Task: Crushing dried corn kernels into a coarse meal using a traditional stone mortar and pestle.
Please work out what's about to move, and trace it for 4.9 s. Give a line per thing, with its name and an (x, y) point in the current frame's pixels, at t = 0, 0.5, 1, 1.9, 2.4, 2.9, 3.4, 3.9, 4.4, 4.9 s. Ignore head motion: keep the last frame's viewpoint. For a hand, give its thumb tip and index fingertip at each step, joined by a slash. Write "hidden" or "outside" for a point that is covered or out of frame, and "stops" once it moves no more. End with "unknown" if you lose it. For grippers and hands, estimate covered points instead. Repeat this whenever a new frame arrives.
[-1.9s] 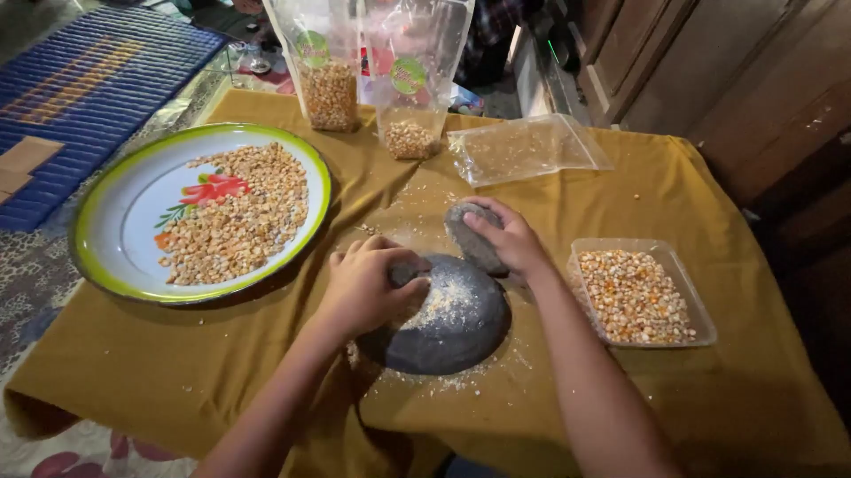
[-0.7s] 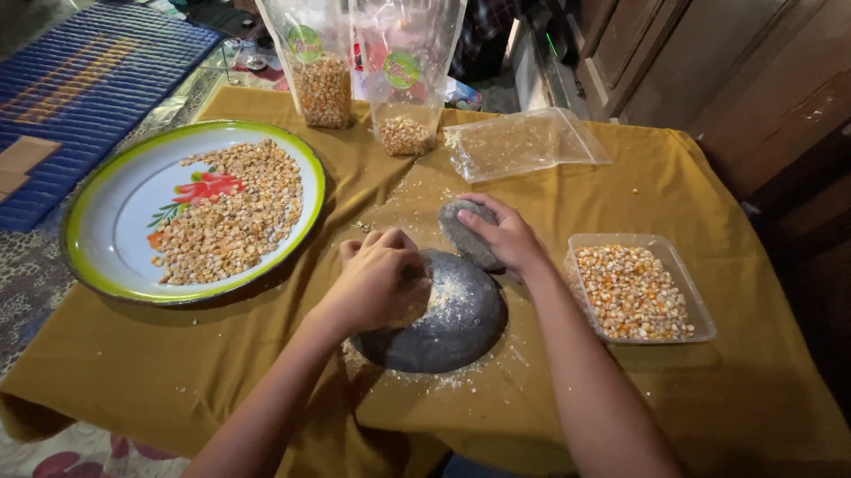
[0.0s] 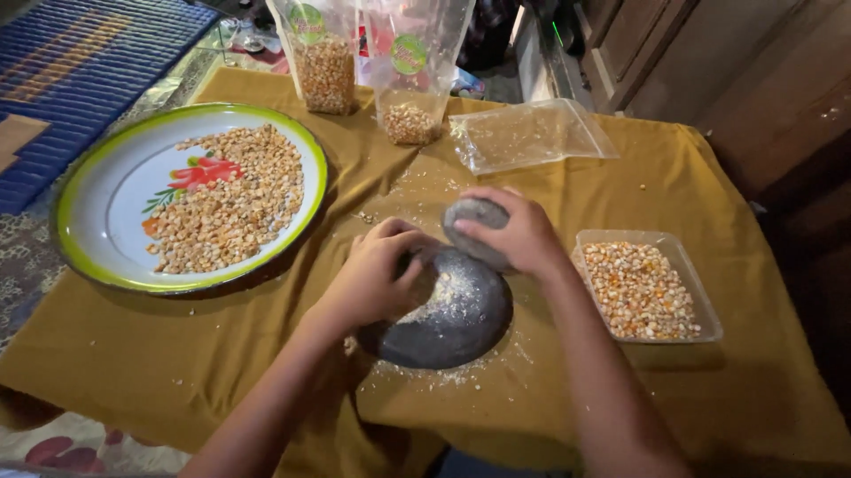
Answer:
small grey stone pestle: (477, 230) (452, 259) (452, 261) (499, 227) (494, 231) stops
left hand: (421, 264)/(434, 251) (392, 256)/(424, 245) (391, 256)/(421, 245) (441, 288)/(445, 280) (441, 282)/(439, 278) (260, 244)/(276, 241) (201, 232)/(202, 198) (578, 294)/(582, 292) (631, 304)/(624, 306) (646, 297)/(646, 305)
right hand: (460, 233)/(463, 197) (438, 274)/(434, 244) (438, 276)/(437, 247) (492, 204)/(496, 185) (479, 213)/(486, 189) stops

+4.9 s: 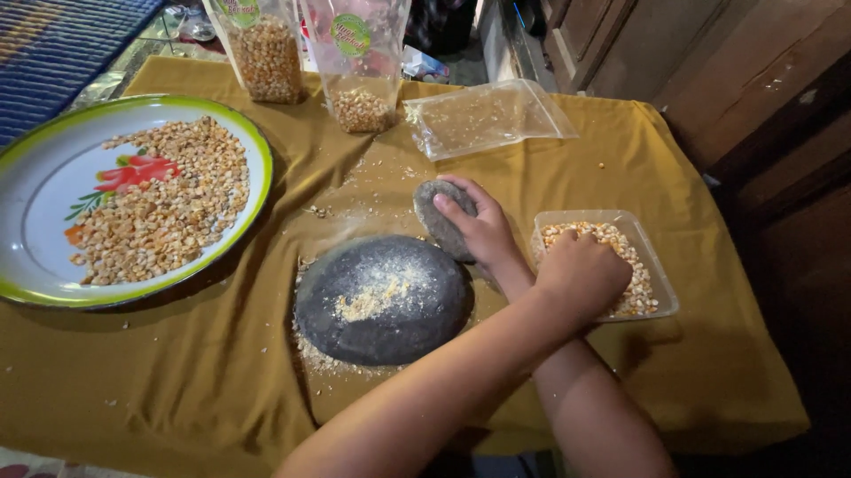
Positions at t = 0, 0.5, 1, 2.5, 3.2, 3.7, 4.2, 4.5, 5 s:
small grey stone pestle: (445, 219) (444, 213) (446, 219) (445, 219) (445, 218) (447, 218) (413, 245) (410, 253) (402, 256)
left hand: (604, 277)/(605, 285) (486, 278)/(491, 273) (398, 279)/(399, 277) (405, 282)/(409, 268) (405, 278)/(398, 263) (364, 220)/(372, 227) (351, 236)/(366, 233) stops
right hand: (431, 204)/(439, 178) (427, 200)/(431, 177) (428, 203)/(435, 179) (427, 204)/(432, 181) (428, 204)/(432, 180) (427, 211)/(436, 179) (398, 261)/(392, 220) (396, 266)/(390, 233) (386, 267)/(385, 239)

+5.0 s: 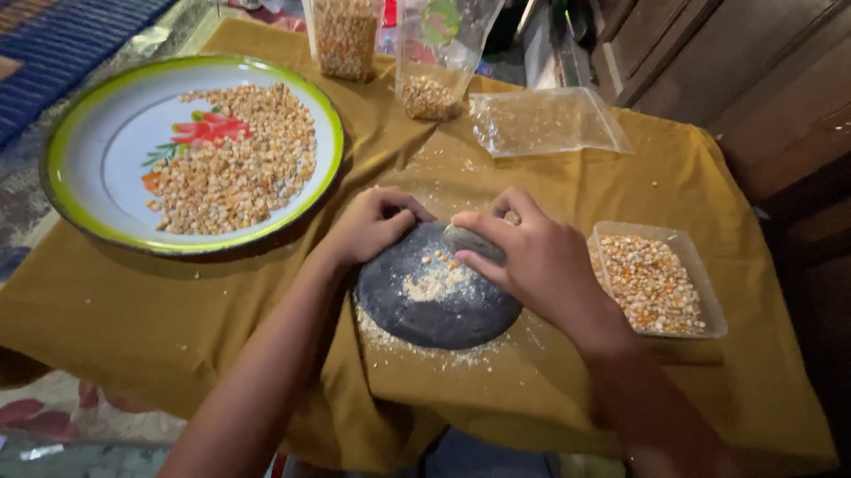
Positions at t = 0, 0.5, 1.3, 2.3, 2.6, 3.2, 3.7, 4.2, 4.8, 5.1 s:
small grey stone pestle: (476, 246) (474, 239) (488, 226) (503, 208) (504, 209) (503, 208) (504, 208) (486, 238) (484, 242) (474, 245)
left hand: (411, 216)/(431, 221) (411, 216)/(431, 221) (412, 215)/(431, 222) (457, 239)/(456, 236) (467, 266)/(461, 259) (463, 256)/(457, 256) (450, 255)/(459, 245) (443, 262)/(453, 243) (428, 261)/(450, 236) (427, 262)/(448, 238)
right hand: (459, 255)/(461, 227) (459, 249)/(460, 223) (469, 240)/(471, 198) (494, 191)/(501, 169) (493, 192)/(501, 168) (489, 191)/(496, 169) (489, 199)/(499, 171) (471, 250)/(469, 221) (469, 250)/(467, 221) (462, 255)/(458, 227)

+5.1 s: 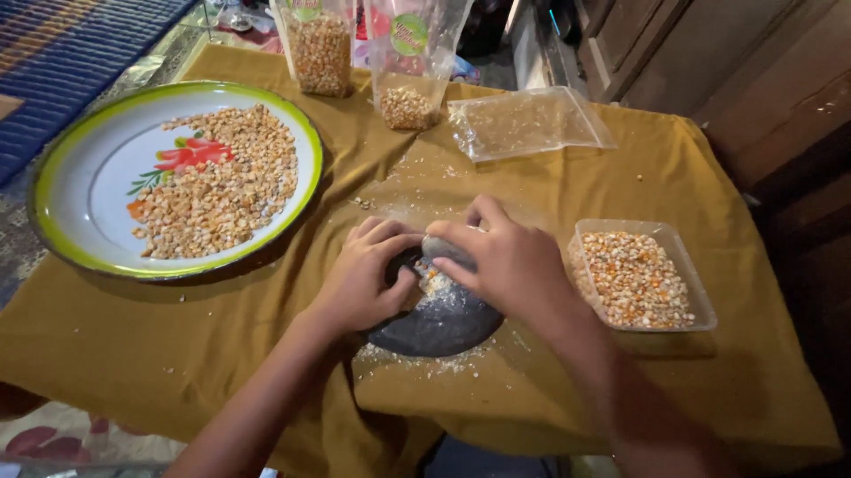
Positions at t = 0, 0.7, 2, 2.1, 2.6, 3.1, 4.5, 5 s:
small grey stone pestle: (452, 252) (489, 213) stops
left hand: (407, 272)/(428, 247) (445, 279)/(439, 274) (285, 214)/(282, 204) (266, 215)/(261, 207) (307, 236)/(309, 232) (433, 295)/(430, 276) (436, 271)/(439, 270) (441, 274)/(442, 270)
right hand: (441, 263)/(435, 236) (470, 200)/(484, 172) (478, 200)/(491, 177) stops

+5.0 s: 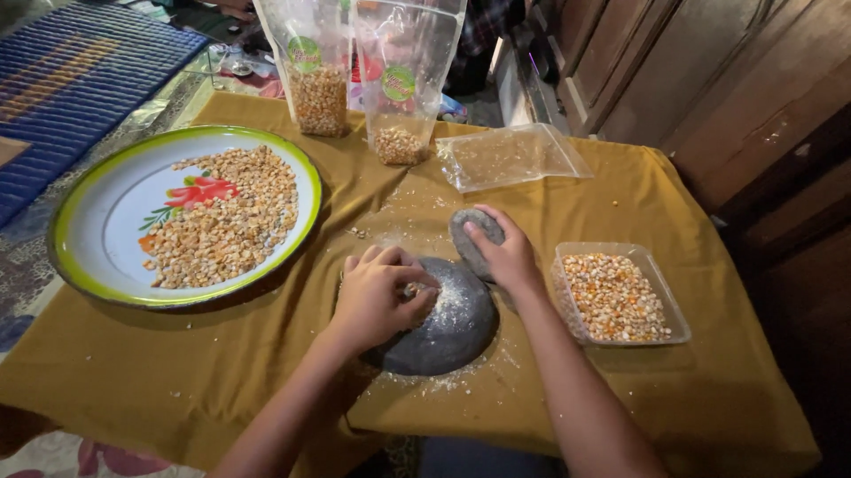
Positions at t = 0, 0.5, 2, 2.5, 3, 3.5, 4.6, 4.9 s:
small grey stone pestle: (476, 242) (476, 243) (477, 246) (441, 269) (437, 271) (440, 267) (439, 259) (436, 268)
left hand: (431, 295)/(432, 291) (430, 296)/(432, 291) (408, 270)/(416, 263) (389, 271)/(411, 259) stops
right hand: (464, 231)/(476, 208) (463, 228)/(474, 207) (462, 243)/(465, 211) (431, 279)/(429, 252) (427, 280)/(424, 254) (428, 277)/(431, 251) (427, 267)/(426, 237) (425, 279)/(423, 249)

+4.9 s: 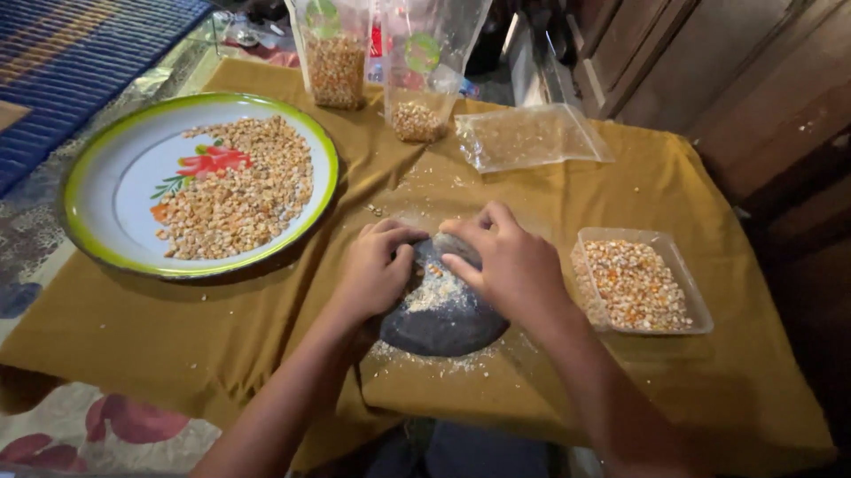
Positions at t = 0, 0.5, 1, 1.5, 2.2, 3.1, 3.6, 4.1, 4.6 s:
small grey stone pestle: (459, 251) (452, 255) (457, 249) (508, 219) (506, 223) (502, 222) stops
left hand: (407, 249)/(429, 239) (407, 250)/(429, 240) (408, 252)/(428, 240) (449, 267)/(454, 258) (370, 227)/(364, 220) (435, 285)/(434, 282) (447, 277)/(446, 275) (439, 288)/(425, 288) (451, 267)/(444, 263)
right hand: (448, 262)/(446, 231) (442, 265)/(442, 234) (446, 262)/(447, 232) (506, 196)/(508, 180) (510, 198)/(510, 184) (500, 200)/(505, 186) stops

